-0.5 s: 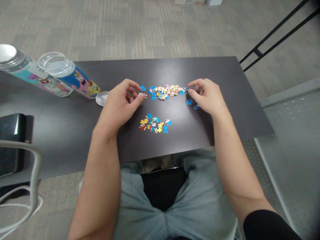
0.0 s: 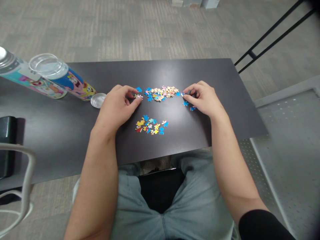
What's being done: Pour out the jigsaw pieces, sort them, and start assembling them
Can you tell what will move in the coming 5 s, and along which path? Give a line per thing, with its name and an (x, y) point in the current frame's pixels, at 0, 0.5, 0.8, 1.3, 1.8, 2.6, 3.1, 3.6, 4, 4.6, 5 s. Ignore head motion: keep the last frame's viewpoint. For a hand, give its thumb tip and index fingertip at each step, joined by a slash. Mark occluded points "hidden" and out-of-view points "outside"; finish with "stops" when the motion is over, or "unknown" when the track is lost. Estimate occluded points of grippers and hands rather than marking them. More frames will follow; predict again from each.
cream-backed jigsaw piece: (138, 97) (139, 97) (139, 97) (140, 98) (139, 99) (140, 100) (139, 100) (139, 100) (138, 96) (148, 105) (157, 109)
white jigsaw piece: (182, 95) (168, 113) (164, 118) (164, 118) (164, 118) (164, 118) (164, 118) (164, 118) (164, 118) hidden hidden
blue edge jigsaw piece: (178, 95) (178, 95) (178, 95) (174, 98) (170, 100) (157, 117) hidden hidden hidden hidden hidden
red and white jigsaw piece: hidden hidden hidden hidden hidden hidden (154, 108) (182, 105) (182, 104) hidden hidden
left hand: (139, 101)/(139, 95) (139, 101)/(139, 96) (140, 102)/(139, 96) (140, 102)/(140, 97) (139, 103)/(139, 95) (140, 104)/(142, 99) (144, 106)/(147, 98) (139, 104)/(141, 100) (134, 98)/(138, 95) (141, 100)/(143, 96) (139, 101)/(139, 93)
right hand: (184, 98)/(182, 95) (170, 114)/(168, 113) (183, 99)/(181, 97) (178, 102)/(176, 99) (174, 107)/(168, 106) (165, 115)/(158, 116) (162, 112)/(154, 108) (186, 106)/(181, 104) (188, 101)/(183, 96) (158, 114)/(153, 105) (162, 113)/(157, 110)

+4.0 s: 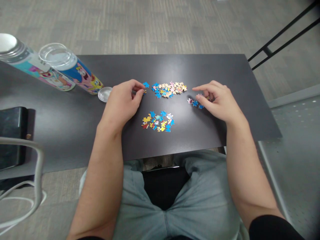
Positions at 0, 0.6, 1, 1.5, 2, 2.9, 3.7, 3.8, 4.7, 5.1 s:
cream-backed jigsaw piece: (145, 91) (155, 101) (164, 105) hidden hidden hidden hidden hidden hidden hidden
solid blue jigsaw piece: (146, 85) (146, 85) (146, 85) (150, 97) (147, 104) (142, 116) stops
pale pink jigsaw piece: hidden hidden hidden hidden hidden (167, 105) (170, 106) (176, 105) hidden hidden
blue and pink jigsaw piece: hidden hidden hidden hidden hidden hidden hidden hidden (170, 99) (164, 118)
left hand: (141, 93)/(144, 90) (148, 95)/(149, 92) (146, 96)/(146, 89) (149, 103)/(150, 96) (151, 111)/(146, 102) (147, 101)/(145, 100) (143, 115)/(141, 107) (142, 115)/(140, 106) (147, 103)/(145, 101) (146, 102)/(145, 100)
right hand: (196, 98)/(192, 93) (165, 110)/(160, 101) (169, 110)/(164, 106) (189, 102)/(185, 100) (173, 100)/(169, 94) (171, 105)/(172, 107) (175, 108)/(171, 109) (180, 106)/(177, 107) (175, 105)/(170, 101) (168, 120)/(164, 119)

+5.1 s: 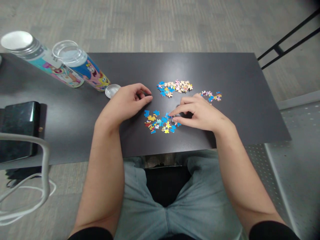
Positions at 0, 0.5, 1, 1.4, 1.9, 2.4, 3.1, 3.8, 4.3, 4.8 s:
cream-backed jigsaw piece: hidden hidden hidden hidden hidden (174, 100) (174, 100) (188, 101) hidden hidden
light multicolored jigsaw piece: hidden hidden hidden hidden hidden hidden (177, 104) (180, 106) (178, 108) (188, 102)
left hand: (151, 100)/(151, 98) (154, 100)/(152, 97) (162, 102)/(164, 94) (163, 101)/(165, 95) (160, 100)/(162, 94) (157, 101)/(159, 93) (171, 108)/(175, 103) (163, 101)/(166, 95) (161, 99)/(165, 92) (162, 99)/(166, 94)
right hand: (173, 118)/(168, 117) (173, 102)/(169, 93) (172, 101)/(168, 95) (176, 103)/(174, 100) (183, 110)/(175, 104) (184, 109)/(178, 107) (196, 105)/(194, 101) (189, 103)/(187, 101) (185, 111)/(178, 107) (192, 108)/(187, 109)

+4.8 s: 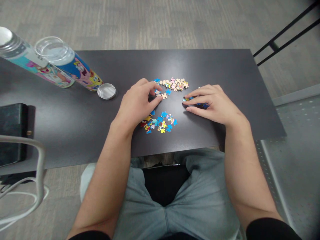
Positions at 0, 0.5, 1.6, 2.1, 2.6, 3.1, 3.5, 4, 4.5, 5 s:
left hand: (158, 99)/(162, 93) (162, 102)/(166, 99) (155, 99)/(157, 92) (150, 99)/(156, 90) (155, 99)/(164, 94) (150, 95)/(154, 88) (151, 95)/(154, 89) stops
right hand: (188, 107)/(184, 107) (186, 103)/(183, 99) (177, 109)/(171, 106) (169, 107)/(162, 100) (174, 106)/(167, 97) (175, 112)/(172, 101) (189, 99)/(184, 94) (192, 96)/(189, 84) (183, 101)/(176, 94) (182, 105)/(175, 102)

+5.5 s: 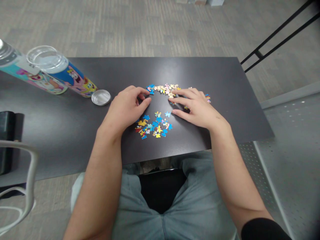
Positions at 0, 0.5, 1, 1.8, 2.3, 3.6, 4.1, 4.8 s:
left hand: (148, 101)/(150, 97) (148, 102)/(150, 97) (148, 102)/(149, 97) (148, 102)/(150, 97) (151, 114)/(148, 103) (151, 104)/(149, 102) stops
right hand: (173, 110)/(167, 103) (176, 109)/(171, 92) (172, 107)/(168, 92) (166, 111)/(163, 107) (189, 106)/(184, 106) (183, 101)/(177, 91) (182, 104)/(175, 99) (182, 104)/(178, 102)

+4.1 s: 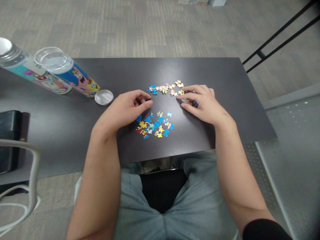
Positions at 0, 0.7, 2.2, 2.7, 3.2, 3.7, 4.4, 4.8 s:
yellow jigsaw piece: hidden (178, 100) (163, 113) stops
right hand: (183, 104)/(177, 99) (184, 104)/(180, 103) (188, 99)/(183, 93) (178, 102)/(175, 97) (183, 103)/(183, 103) (185, 107)/(180, 101) (185, 106)/(185, 92) (187, 104)/(188, 86)

